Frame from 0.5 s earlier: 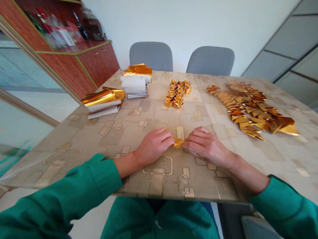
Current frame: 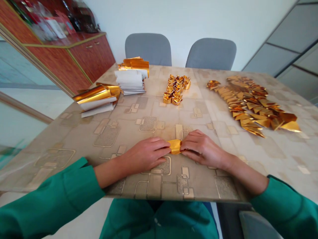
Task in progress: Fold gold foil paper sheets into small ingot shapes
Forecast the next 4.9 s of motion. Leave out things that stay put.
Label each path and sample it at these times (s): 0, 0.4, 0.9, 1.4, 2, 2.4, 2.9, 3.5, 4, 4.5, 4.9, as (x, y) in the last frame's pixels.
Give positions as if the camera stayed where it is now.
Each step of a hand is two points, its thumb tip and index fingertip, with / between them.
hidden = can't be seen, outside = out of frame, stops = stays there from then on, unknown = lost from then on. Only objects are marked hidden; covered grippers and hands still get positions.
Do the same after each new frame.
left hand: (167, 159)/(171, 152) (166, 155)/(166, 154) (165, 154)/(172, 148) (164, 155)/(172, 150) (163, 156)/(171, 151) (163, 158)/(173, 149) (162, 166)/(172, 151) (166, 169)/(175, 148) (163, 174)/(172, 149) (157, 173)/(172, 151) (171, 144)/(170, 139)
right hand: (182, 152)/(180, 152) (179, 142)/(178, 144) (178, 140)/(179, 141) (177, 140)/(180, 141) (177, 140)/(178, 142) (176, 143)/(178, 141) (181, 141)/(178, 141) (179, 142)/(179, 141) (181, 135)/(178, 135) (178, 144)/(178, 137) (179, 140)/(178, 139)

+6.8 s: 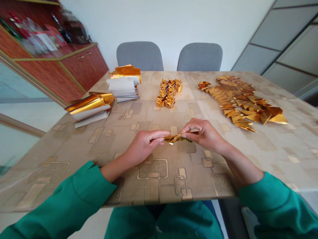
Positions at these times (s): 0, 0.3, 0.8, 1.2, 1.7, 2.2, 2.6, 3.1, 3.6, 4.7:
small folded gold foil paper: (173, 138) (178, 138) (173, 145) (169, 136) (167, 135) (166, 135) (166, 130) (168, 130) (166, 131) (165, 129)
left hand: (164, 140)/(171, 136) (163, 134)/(168, 131) (172, 143)/(174, 144) (169, 136)/(166, 136) (166, 135)/(164, 134) (167, 136)/(164, 134) (169, 137)/(166, 136) stops
right hand: (181, 134)/(182, 138) (184, 133)/(184, 137) (179, 137)/(177, 136) (194, 115)/(192, 114) (174, 144)/(167, 143) (174, 145)/(167, 145) (172, 137)/(173, 138) (171, 135)/(174, 137) (171, 138)/(169, 137) (168, 137)/(178, 140)

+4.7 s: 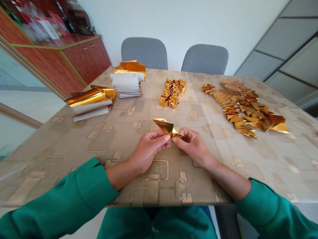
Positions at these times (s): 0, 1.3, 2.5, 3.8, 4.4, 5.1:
right hand: (172, 138)/(181, 142) (174, 135)/(176, 142) (176, 142)/(175, 136) (175, 140)/(176, 139) (179, 143)/(176, 142) (178, 143)/(180, 145)

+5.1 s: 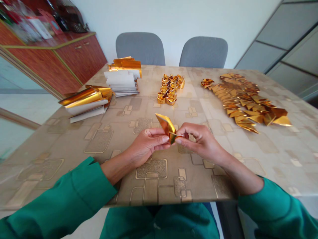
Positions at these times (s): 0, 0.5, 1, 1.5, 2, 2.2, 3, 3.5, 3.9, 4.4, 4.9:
small folded gold foil paper: (169, 130) (170, 131) (170, 132) (170, 132) (163, 127) stops
left hand: (172, 139)/(171, 136) (172, 138)/(172, 136) (174, 141)/(175, 139) (174, 141)/(173, 140) (167, 131)/(164, 132) (167, 133)/(166, 131) (169, 134)/(169, 134) (168, 132)/(167, 134) (165, 130)/(164, 133) (168, 131)/(168, 132) (167, 132)/(161, 129)
right hand: (176, 141)/(177, 143) (174, 139)/(178, 143) (172, 143)/(178, 146) (175, 137)/(178, 142) (169, 137)/(173, 138) (169, 137)/(176, 141) (168, 136)/(175, 141) (169, 134)/(175, 141) (169, 134)/(175, 141) (165, 138)/(170, 141) (169, 133)/(175, 144)

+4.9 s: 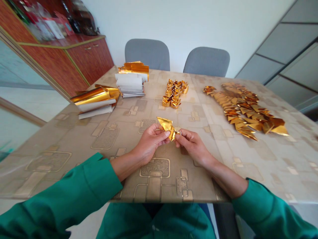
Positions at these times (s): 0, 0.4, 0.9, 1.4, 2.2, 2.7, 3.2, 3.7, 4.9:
small folded gold foil paper: (169, 129) (170, 129) (171, 127) (172, 130) (172, 131) (171, 134) (171, 132) (172, 131) (174, 133)
left hand: (172, 133)/(166, 131) (173, 134)/(162, 136) (172, 131)/(170, 130) (170, 133)/(173, 132) (170, 130)/(165, 132) (169, 133)/(167, 132) (173, 134)/(167, 136) (174, 135)/(168, 136) (177, 136)/(174, 137)
right hand: (175, 134)/(179, 145) (170, 139)/(173, 143) (176, 133)/(182, 143) (183, 127)/(182, 138) (178, 131)/(179, 137) (178, 141)/(173, 138) (177, 140)/(174, 139) (175, 138)/(175, 140) (175, 138)/(179, 139)

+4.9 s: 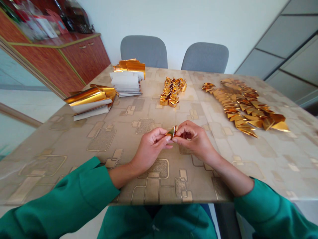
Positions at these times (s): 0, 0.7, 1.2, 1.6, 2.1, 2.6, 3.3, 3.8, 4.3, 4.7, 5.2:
left hand: (175, 136)/(172, 137) (173, 137)/(171, 136) (169, 133)/(167, 134) (171, 134)/(172, 132) (171, 135)/(172, 133) (174, 139)/(174, 137) (174, 138)/(172, 139) (171, 135)/(169, 130) (173, 137)/(168, 133) (174, 139)/(170, 137) (171, 134)/(167, 135)
right hand: (173, 138)/(177, 138) (172, 137)/(174, 139) (173, 136)/(178, 135) (174, 134)/(181, 137) (175, 135)/(179, 132) (173, 136)/(178, 138) (173, 136)/(177, 140) (171, 138)/(179, 141) (174, 134)/(177, 139) stops

